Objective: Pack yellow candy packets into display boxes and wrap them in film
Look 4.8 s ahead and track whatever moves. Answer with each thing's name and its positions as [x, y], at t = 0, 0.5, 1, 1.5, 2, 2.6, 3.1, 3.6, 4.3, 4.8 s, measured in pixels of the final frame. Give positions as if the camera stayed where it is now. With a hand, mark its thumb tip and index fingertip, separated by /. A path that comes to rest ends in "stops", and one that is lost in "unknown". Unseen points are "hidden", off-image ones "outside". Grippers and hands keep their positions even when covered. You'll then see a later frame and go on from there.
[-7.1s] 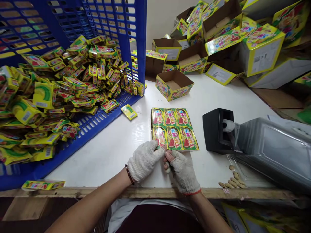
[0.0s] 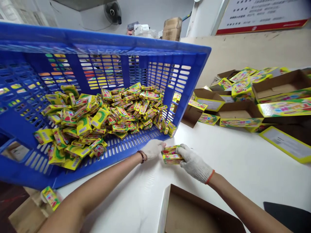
open display box with brown interior: [199, 214] [199, 214] [199, 214] [199, 214] [199, 214] [199, 214] [199, 214] [199, 214] outside outside
stack of yellow candy packets: [172, 155] [177, 166] [182, 148] [197, 149] [181, 162] [169, 169] [176, 164] [190, 163] outside outside
left hand: [165, 145]/[163, 149] [171, 127]/[169, 122] [164, 138]/[167, 135] [173, 147]/[176, 145] [167, 133]/[169, 130] [166, 136]/[159, 129] [169, 150]/[170, 147] [156, 150]/[159, 147] outside/[154, 203] [109, 157]/[108, 151]
right hand: [183, 163]/[173, 158] [185, 172]/[181, 168] [177, 152]/[179, 145] [200, 147]/[190, 152] [183, 168]/[186, 161] [175, 176]/[165, 160] [177, 179]/[181, 146] [188, 172]/[182, 154] outside outside/[170, 224]

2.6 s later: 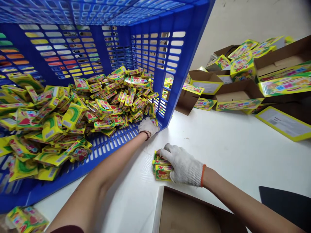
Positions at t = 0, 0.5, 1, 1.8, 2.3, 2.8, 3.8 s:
open display box with brown interior: [199, 214] [199, 214] [199, 214] outside outside outside outside
stack of yellow candy packets: [163, 166] [169, 160] [184, 161] outside outside stops
left hand: [159, 127]/[151, 121] [162, 146]/[163, 141] [146, 147]/[151, 142] outside/[146, 208] [89, 164]/[88, 157] outside outside
right hand: [169, 173]/[158, 155] [172, 175]/[175, 139] [183, 175]/[176, 150] outside outside/[164, 231] unknown

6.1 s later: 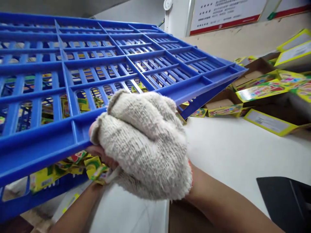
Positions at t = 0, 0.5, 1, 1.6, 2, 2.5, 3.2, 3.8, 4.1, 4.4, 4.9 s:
large blue plastic crate: [107, 97] [94, 105] [93, 102] stops
stack of yellow candy packets: hidden hidden hidden [153, 227] outside outside [211, 198] [203, 201] [189, 218] [172, 210] [152, 232]
right hand: [93, 143]/[73, 123] [87, 75]/[92, 80] [130, 135]/[124, 115] [174, 216]/[164, 182] [210, 227]/[189, 215] outside/[191, 218] [200, 191]/[203, 189] [194, 188]/[198, 194] [184, 205]/[169, 198] [165, 197]/[154, 176] unknown

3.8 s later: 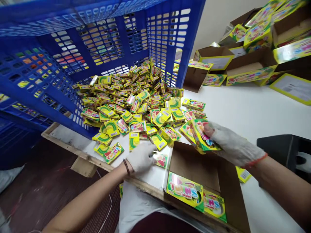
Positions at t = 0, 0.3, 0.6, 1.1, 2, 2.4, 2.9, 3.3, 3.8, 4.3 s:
open display box with brown interior: [202, 184] [202, 184] [202, 184] [202, 184] [202, 184] [202, 184] [202, 184] [206, 183] [200, 180] [198, 178]
stack of yellow candy packets: [202, 135] [188, 141] [176, 134] [158, 151] [139, 170] [134, 160] [132, 154] [199, 166] [180, 167] [183, 167]
left hand: [156, 158]/[157, 154] [151, 158]/[148, 153] [155, 164]/[150, 155] [144, 140]/[148, 142] [116, 154]/[116, 149] [121, 145]/[127, 144] [111, 145]/[122, 139] [174, 195]/[176, 183] [184, 206]/[184, 190] [187, 185]/[183, 185]
right hand: [196, 126]/[198, 134] [186, 132]/[174, 136] [172, 126]/[163, 121] unknown

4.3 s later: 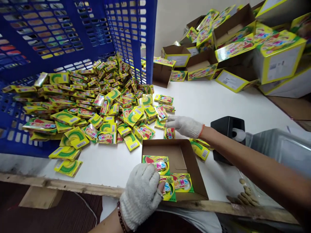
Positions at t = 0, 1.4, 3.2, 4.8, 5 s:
open display box with brown interior: [173, 168] [174, 169] [170, 156] stops
stack of yellow candy packets: hidden hidden [184, 129] [154, 117] [162, 111]
left hand: [162, 180]/[158, 182] [163, 180]/[161, 178] [129, 140]/[126, 132] [138, 115]/[138, 116] [145, 119]/[143, 114]

